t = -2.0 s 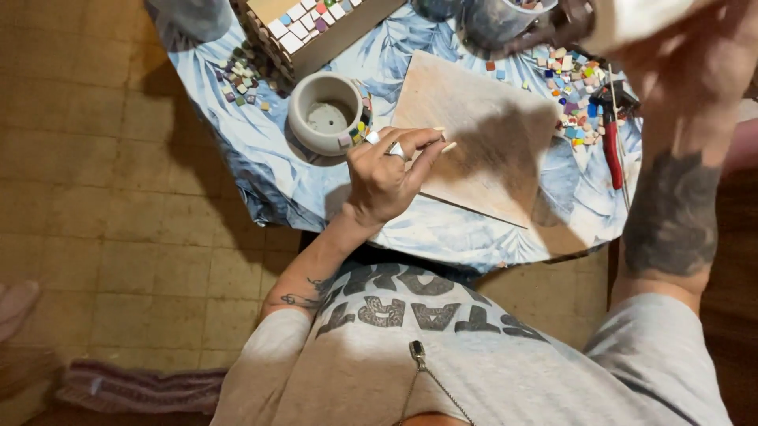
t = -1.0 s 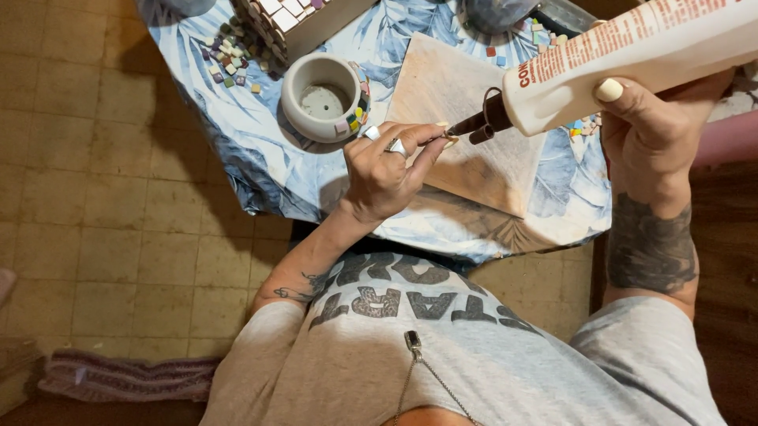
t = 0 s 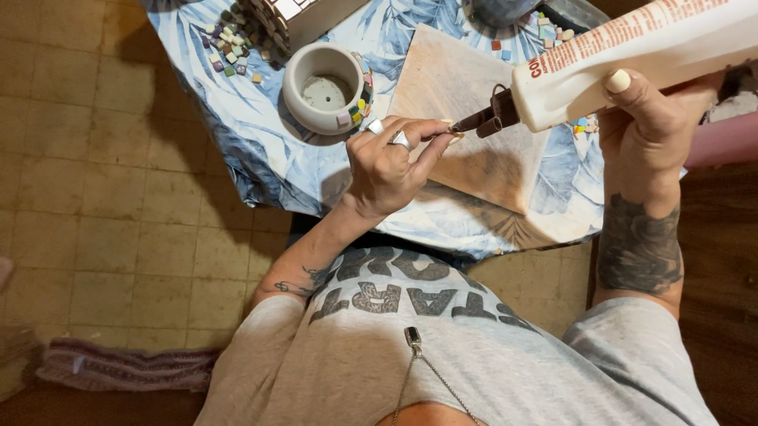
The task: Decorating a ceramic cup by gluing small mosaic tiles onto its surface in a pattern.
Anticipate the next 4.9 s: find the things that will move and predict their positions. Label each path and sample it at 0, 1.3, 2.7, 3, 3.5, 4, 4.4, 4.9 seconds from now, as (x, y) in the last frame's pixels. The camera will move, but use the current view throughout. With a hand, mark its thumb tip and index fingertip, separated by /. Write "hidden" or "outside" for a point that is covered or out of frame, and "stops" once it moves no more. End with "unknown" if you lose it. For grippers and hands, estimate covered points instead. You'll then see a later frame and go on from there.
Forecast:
white glue bottle with brown nozzle: (642, 53) (652, 79) (656, 88) (657, 87) (648, 65) (592, 84) (593, 91) (593, 91)
tiny mosaic tile piece: (452, 131) (457, 142) (466, 145) (467, 146) (479, 149) (487, 144) (487, 159) (495, 165)
left hand: (452, 133)/(441, 127) (457, 142)/(445, 139) (467, 145)/(454, 145) (469, 148)/(451, 149) (481, 147)/(465, 149) (488, 144)/(478, 139) (485, 156)/(479, 157) (486, 164)/(481, 169)
right hand: (614, 73)/(681, 23) (638, 103)/(703, 49) (644, 105)/(709, 60) (642, 105)/(701, 65) (692, 39)/(653, 27) (597, 74)/(620, 71) (525, 170)/(524, 172) (512, 169)/(506, 161)

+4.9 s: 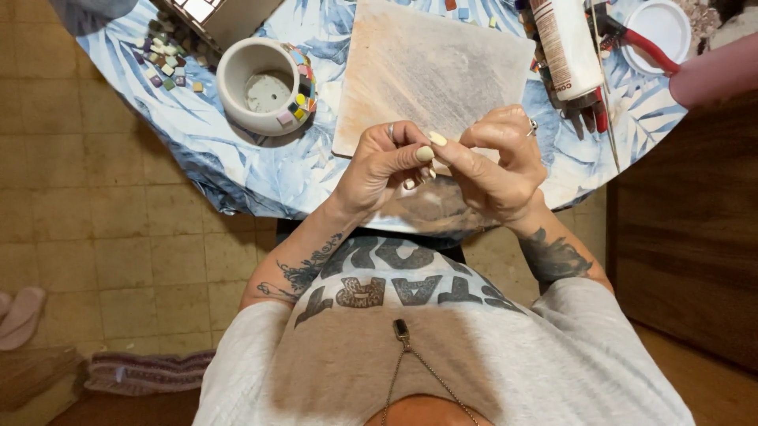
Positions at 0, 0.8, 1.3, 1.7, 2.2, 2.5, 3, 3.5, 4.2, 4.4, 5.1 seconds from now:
grey ceramic cup with mosaic tiles: (265, 86) (265, 86) (265, 86) (265, 86) (264, 83) (276, 82) (397, 58) (389, 73) stops
tiny mosaic tile piece: (434, 147) (438, 147) (441, 147) (441, 143) (464, 105) (459, 93) (457, 14) (407, 24) (399, 21) stops
left hand: (430, 145)/(430, 150) (409, 132)/(433, 151) (393, 147)/(435, 152) (410, 158)/(432, 152) (254, 129)/(254, 107) (252, 108)/(259, 107) outside/(359, 45) outside/(357, 60) outside/(356, 59) outside/(355, 59) outside/(355, 57)
right hand: (442, 152)/(436, 144) (446, 155)/(442, 148) (442, 150)/(444, 144) (444, 143)/(445, 135) (464, 105)/(466, 93) (462, 95)/(463, 82) (461, 20)/(465, 8) (417, 34)/(413, 26) (408, 31)/(403, 24) (406, 32)/(402, 24) (435, 22)/(425, 10)

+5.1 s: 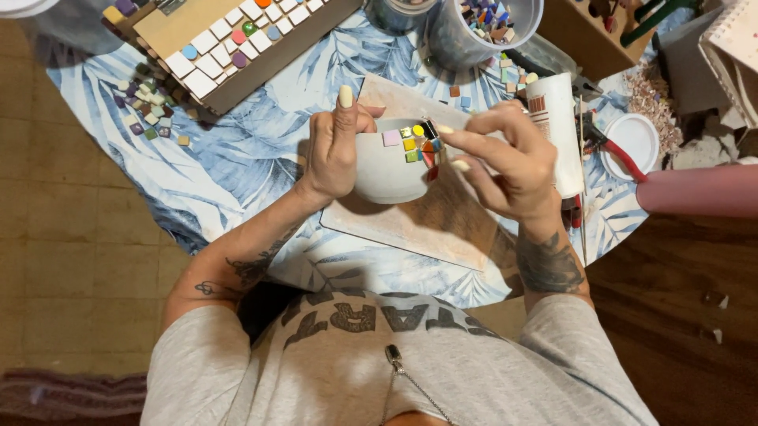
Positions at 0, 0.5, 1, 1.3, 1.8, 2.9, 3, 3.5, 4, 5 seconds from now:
right hand: (454, 157)/(445, 141) (439, 164)/(431, 158) (436, 163)/(430, 157) (435, 168)/(432, 162) (471, 162)/(455, 155) (422, 184)/(424, 171) (422, 185)/(425, 174) (426, 185)/(421, 176) (418, 177)/(422, 163) (424, 181)/(423, 168)

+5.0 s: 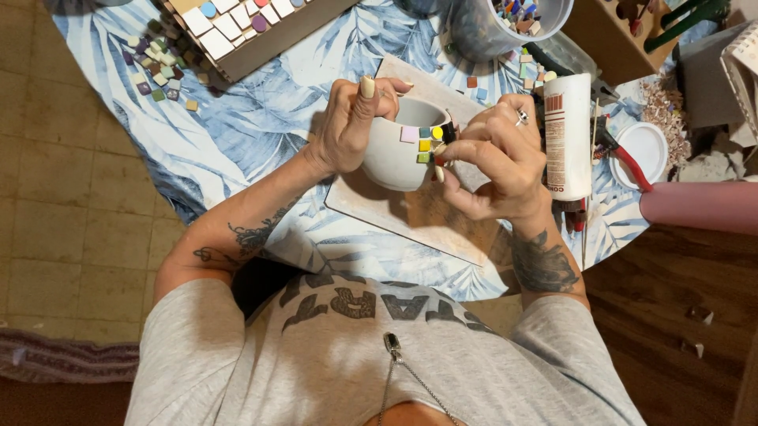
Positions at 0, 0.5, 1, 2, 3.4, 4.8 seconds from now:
grey ceramic cup with mosaic tiles: (405, 143) (405, 143) (405, 142) (406, 143) (291, 207) (276, 184)
white glue bottle with brown nozzle: (568, 140) (568, 140) (568, 140) (568, 140) (568, 140) (533, 118)
left hand: (369, 82)/(378, 133) (369, 81)/(376, 132) (369, 80)/(375, 132) (353, 76)/(376, 134) (181, 168)/(259, 195) (250, 227)/(249, 191)
right hand: (442, 165)/(442, 153) (443, 165)/(439, 161) (442, 162)/(439, 160) (508, 138)/(500, 136) (499, 246)/(497, 265) (531, 177)/(561, 115)

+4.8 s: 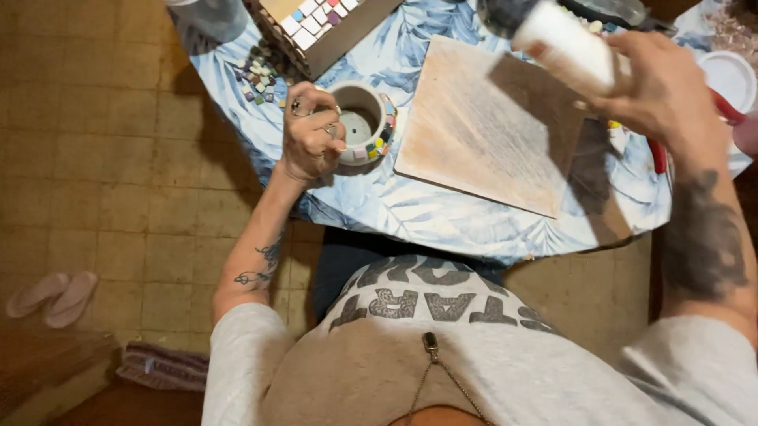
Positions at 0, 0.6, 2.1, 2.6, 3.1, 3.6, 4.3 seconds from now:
grey ceramic cup with mosaic tiles: (354, 123) (381, 113) (364, 128) (370, 129) (405, 122) (486, 66) (453, 54)
white glue bottle with brown nozzle: (578, 54) (463, 27) (593, 135) (568, 144) (569, 139) outside (679, 6)
left hand: (339, 149)/(332, 143) (377, 177)/(372, 139) (295, 93)/(339, 130) (299, 93)/(344, 130) (337, 75)/(376, 124) outside/(454, 63) outside/(433, 58)
right hand: (585, 106)/(604, 40) (489, 58)/(491, 16) (609, 177)/(636, 131) (589, 177)/(606, 135) (594, 167)/(611, 124) (730, 24)/outside (618, 12)/outside

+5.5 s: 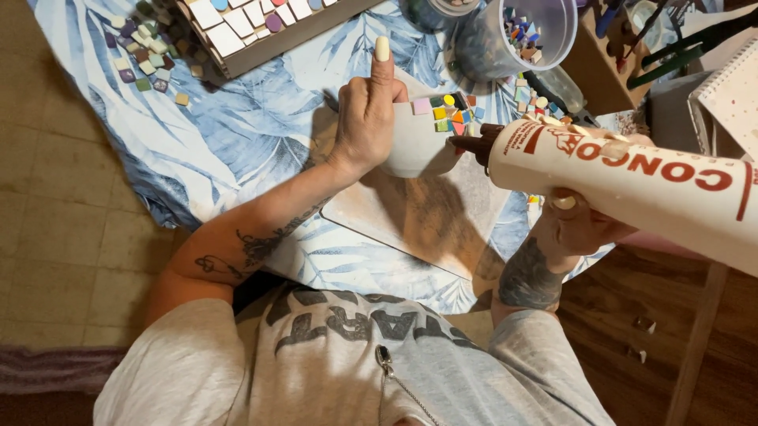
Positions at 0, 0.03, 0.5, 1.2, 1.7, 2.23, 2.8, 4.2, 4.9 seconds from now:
grey ceramic cup with mosaic tiles: (426, 135) (427, 135) (431, 136) (441, 147) (434, 148) (416, 154) (427, 167) (423, 172) (422, 172)
white glue bottle with brown nozzle: (628, 183) (628, 185) (635, 194) (710, 150) (623, 233) (571, 212) stops
dark blue mosaic tile: hidden hidden hidden hidden hidden hidden (545, 144) (449, 189) (447, 187)
left hand: (381, 50)/(394, 128) (381, 51)/(394, 129) (388, 51)/(397, 130) (403, 68)/(411, 133) (398, 69)/(400, 128) (380, 77)/(397, 131) (387, 85)/(396, 151) (396, 90)/(395, 159) (394, 91)/(396, 159)
right hand: (574, 185)/(640, 196) (573, 187)/(649, 202) (523, 162)/(528, 172) (716, 147)/(653, 99) (585, 243)/(597, 221) (556, 153)/(559, 155) (539, 150)/(552, 148) (445, 191)/(467, 189) (444, 191)/(465, 181)

